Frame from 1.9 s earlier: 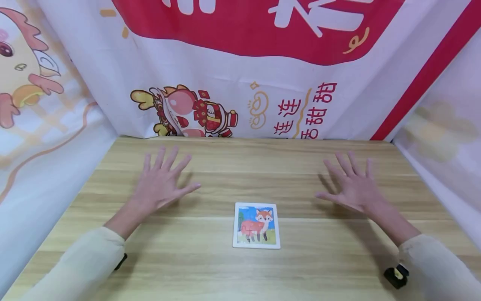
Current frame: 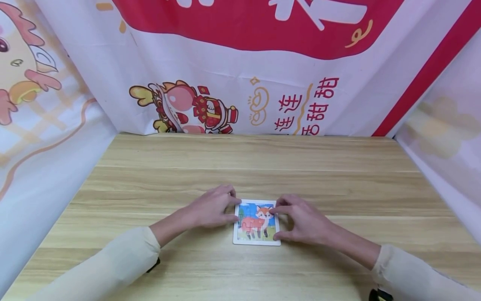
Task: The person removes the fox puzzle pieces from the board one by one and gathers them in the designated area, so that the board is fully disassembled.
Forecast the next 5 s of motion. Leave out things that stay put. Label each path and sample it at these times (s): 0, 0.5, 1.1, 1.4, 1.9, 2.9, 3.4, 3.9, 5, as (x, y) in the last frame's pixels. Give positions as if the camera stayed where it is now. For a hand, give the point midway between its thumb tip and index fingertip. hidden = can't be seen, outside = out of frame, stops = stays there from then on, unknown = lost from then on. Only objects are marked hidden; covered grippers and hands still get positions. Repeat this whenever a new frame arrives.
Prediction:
blue and green sky puzzle piece: (244, 210) (244, 210) (244, 210) (244, 209) (243, 208) (242, 197) (236, 178) (230, 167) (231, 160)
left hand: (237, 210) (238, 211) (240, 212) (239, 211) (239, 211) (236, 193) (230, 174) (224, 163) (226, 159)
right hand: (268, 225) (267, 225) (261, 225) stops

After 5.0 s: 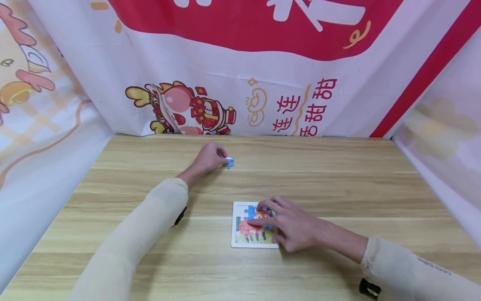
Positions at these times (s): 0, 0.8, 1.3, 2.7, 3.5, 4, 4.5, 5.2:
left hand: (224, 160) (227, 165) (235, 184) (243, 212) (243, 210) (244, 210) stops

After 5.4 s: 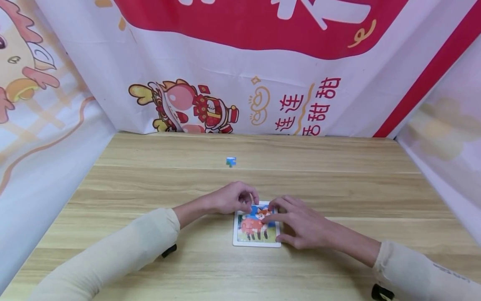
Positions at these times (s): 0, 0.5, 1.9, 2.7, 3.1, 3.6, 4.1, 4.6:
blue puzzle piece with fox ear: (256, 210) (256, 209) (255, 196) (256, 167) (254, 159) stops
left hand: (251, 208) (251, 208) (250, 193) (251, 164) (248, 158) stops

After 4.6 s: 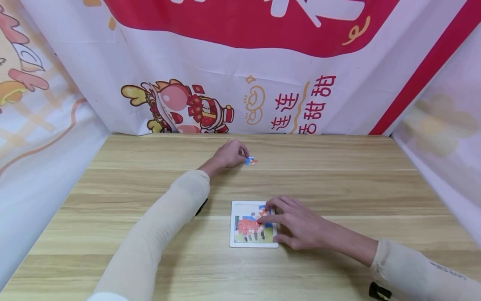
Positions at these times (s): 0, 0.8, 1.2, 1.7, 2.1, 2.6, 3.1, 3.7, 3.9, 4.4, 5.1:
fox face corner puzzle piece: (264, 211) (264, 211) (264, 211) (264, 211) (264, 211) (265, 211) (265, 210) (265, 208) (265, 207) (266, 204) (271, 192)
left hand: (244, 159) (247, 181) (246, 209) (249, 227) stops
right hand: (260, 230) (261, 230) (262, 215) (258, 211) (258, 211) (258, 211) (258, 210) (258, 209) (261, 209) (259, 203) (266, 188)

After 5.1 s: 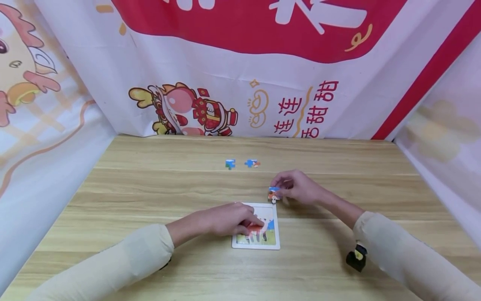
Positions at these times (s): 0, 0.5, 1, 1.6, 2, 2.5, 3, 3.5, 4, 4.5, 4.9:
fox face corner puzzle piece: (274, 194) (276, 178) (273, 166) (270, 164) stops
left hand: (254, 229) (253, 229) (253, 229) (253, 229) (253, 229) (253, 229) (252, 228) (244, 223) (240, 224) stops
right hand: (269, 190) (271, 174) (270, 162) (266, 160) (267, 161) (267, 162) (269, 170) (269, 192) (264, 212) (255, 230) (255, 237)

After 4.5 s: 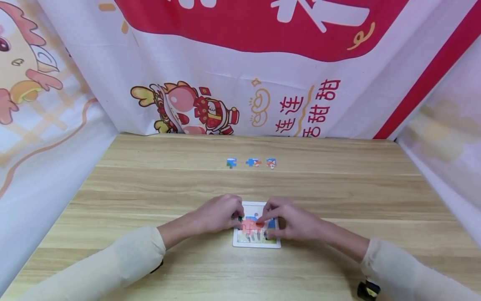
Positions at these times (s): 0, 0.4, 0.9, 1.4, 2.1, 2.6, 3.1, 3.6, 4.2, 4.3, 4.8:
orange fox tail puzzle piece: (246, 224) (246, 224) (246, 224) (246, 224) (245, 221) (244, 212) (238, 203) (234, 188) (233, 176) stops
left hand: (241, 223) (241, 223) (240, 222) (239, 220) (238, 218) (236, 209) (232, 199) (228, 184) (226, 173) stops

